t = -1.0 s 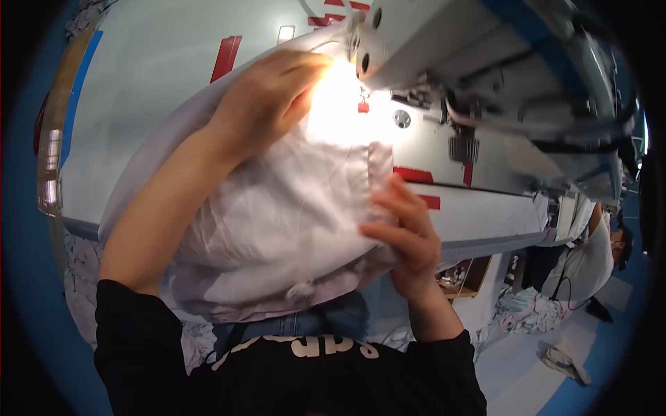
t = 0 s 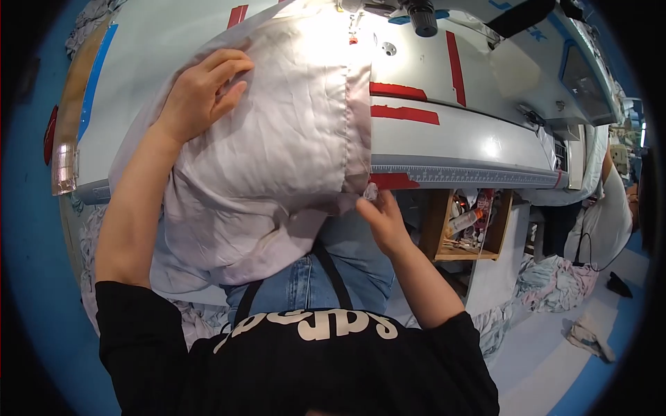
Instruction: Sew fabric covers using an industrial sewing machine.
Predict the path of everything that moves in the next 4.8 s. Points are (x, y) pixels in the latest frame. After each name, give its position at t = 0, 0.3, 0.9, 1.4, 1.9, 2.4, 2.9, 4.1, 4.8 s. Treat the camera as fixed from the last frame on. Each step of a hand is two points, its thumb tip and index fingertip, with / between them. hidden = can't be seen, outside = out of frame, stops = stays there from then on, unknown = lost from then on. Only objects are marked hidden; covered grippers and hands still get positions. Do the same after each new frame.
pale lilac satin fabric cover: (265, 140) (265, 144) (272, 135) (272, 152) (271, 153) (265, 149) (278, 133) (308, 66) (281, 77)
left hand: (243, 86)/(250, 68) (238, 93)/(248, 71) (335, 198)/(355, 179) (358, 243)/(341, 243) (359, 235)/(341, 234) (347, 245)/(336, 243) (333, 92)/(351, 72) (357, 11)/(348, 10) (264, 44)/(272, 48)
right hand: (352, 213)/(351, 191) (364, 249)/(363, 242) (345, 214)/(341, 207) (331, 268)/(326, 273) (325, 275)/(335, 284) (366, 214)/(366, 200) (362, 209)/(350, 204) (401, 113)/(392, 113) (378, 171)/(370, 165)

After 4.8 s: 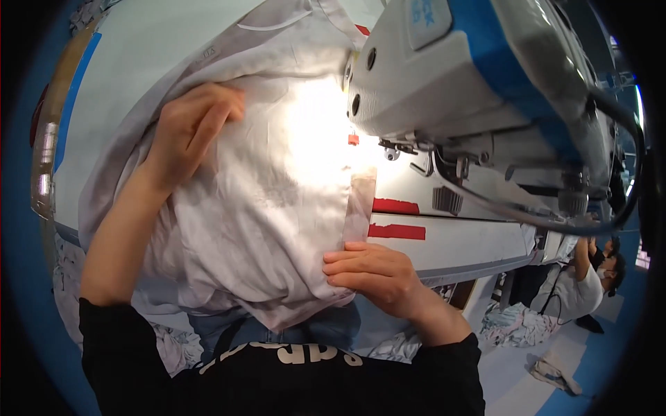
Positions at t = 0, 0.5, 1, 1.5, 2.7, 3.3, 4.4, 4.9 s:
pale lilac satin fabric cover: (250, 172) (239, 161) (239, 152) (241, 142) (256, 143) (224, 156) (209, 157) (215, 146)
left hand: (235, 118)/(245, 122) (319, 223)/(346, 195) (319, 211)/(343, 189) (322, 180)/(347, 161) (191, 182)/(176, 143) (220, 226)/(168, 183) (311, 172)/(330, 165) (321, 188)/(346, 176)
right hand: (344, 287)/(337, 281) (349, 257)/(339, 247) (351, 253)/(340, 242) (352, 227)/(343, 217) (366, 222)/(351, 204) (413, 108)/(385, 99) (463, 156)/(478, 141) (379, 199)/(372, 182)

